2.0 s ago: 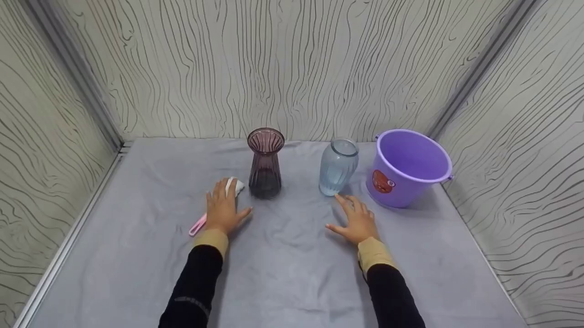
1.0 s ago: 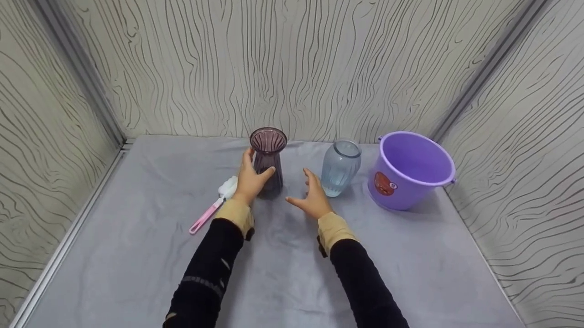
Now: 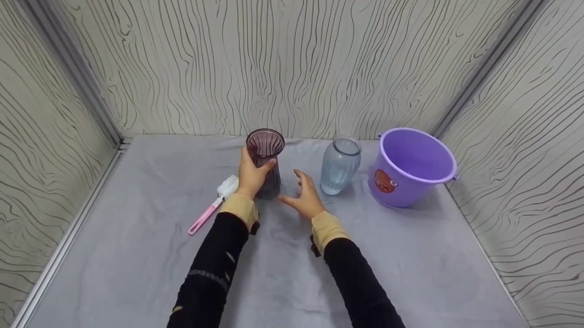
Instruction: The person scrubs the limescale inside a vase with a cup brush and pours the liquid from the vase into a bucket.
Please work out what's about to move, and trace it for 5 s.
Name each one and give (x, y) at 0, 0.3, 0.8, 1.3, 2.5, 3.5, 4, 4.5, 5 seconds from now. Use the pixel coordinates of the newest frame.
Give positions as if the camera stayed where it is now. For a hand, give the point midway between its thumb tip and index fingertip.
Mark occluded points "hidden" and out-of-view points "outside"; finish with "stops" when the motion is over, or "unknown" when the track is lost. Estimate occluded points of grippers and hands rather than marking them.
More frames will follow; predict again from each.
purple ribbed glass vase: (266, 165) (266, 167) (269, 172) (270, 178) (279, 207) (278, 204) (276, 206) stops
left hand: (271, 159) (273, 163) (273, 173) (274, 184) (286, 209) (286, 208) (283, 211) (264, 221) (229, 220)
right hand: (294, 191) (292, 193) (289, 193) (286, 198) (280, 222) stops

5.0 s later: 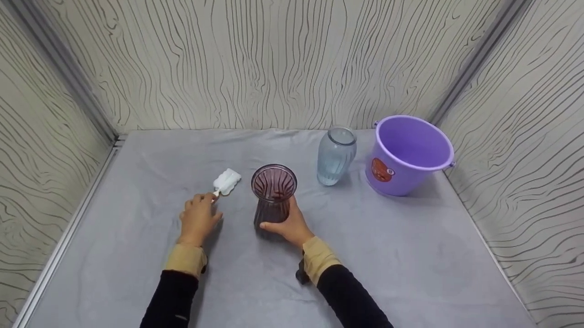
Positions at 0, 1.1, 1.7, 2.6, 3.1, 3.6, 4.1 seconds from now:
pink-handled white sponge cup brush: (214, 196) (213, 187) (207, 187) (199, 164) (224, 169) (245, 181) (252, 179)
left hand: (226, 213) (209, 205) (189, 197) (169, 179) (199, 184) (232, 186) (243, 179)

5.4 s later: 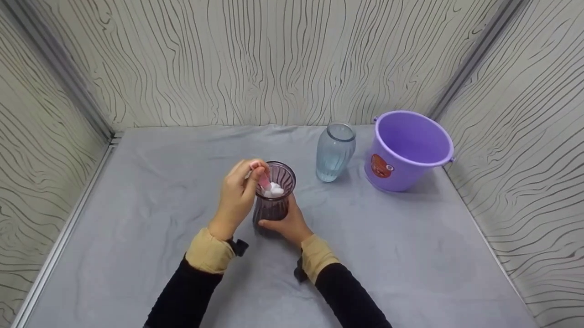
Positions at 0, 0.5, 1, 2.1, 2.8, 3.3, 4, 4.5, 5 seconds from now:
pink-handled white sponge cup brush: (267, 183) (271, 187) (274, 191) (274, 198) (275, 196) (275, 200) (274, 200) hidden hidden
left hand: (272, 177) (283, 181) (285, 180) (285, 194) (288, 192) (288, 197) (286, 195) (286, 196) (287, 191)

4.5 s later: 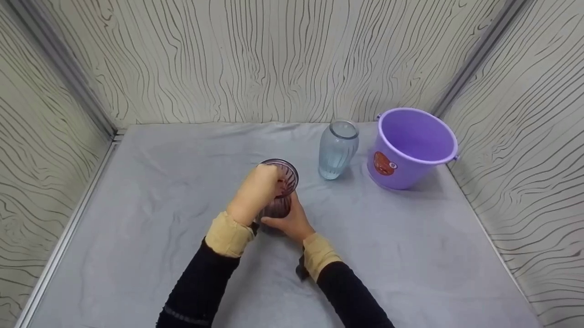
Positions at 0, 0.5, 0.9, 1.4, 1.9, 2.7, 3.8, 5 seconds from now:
pink-handled white sponge cup brush: hidden hidden hidden (276, 200) (280, 184) hidden (276, 202) hidden

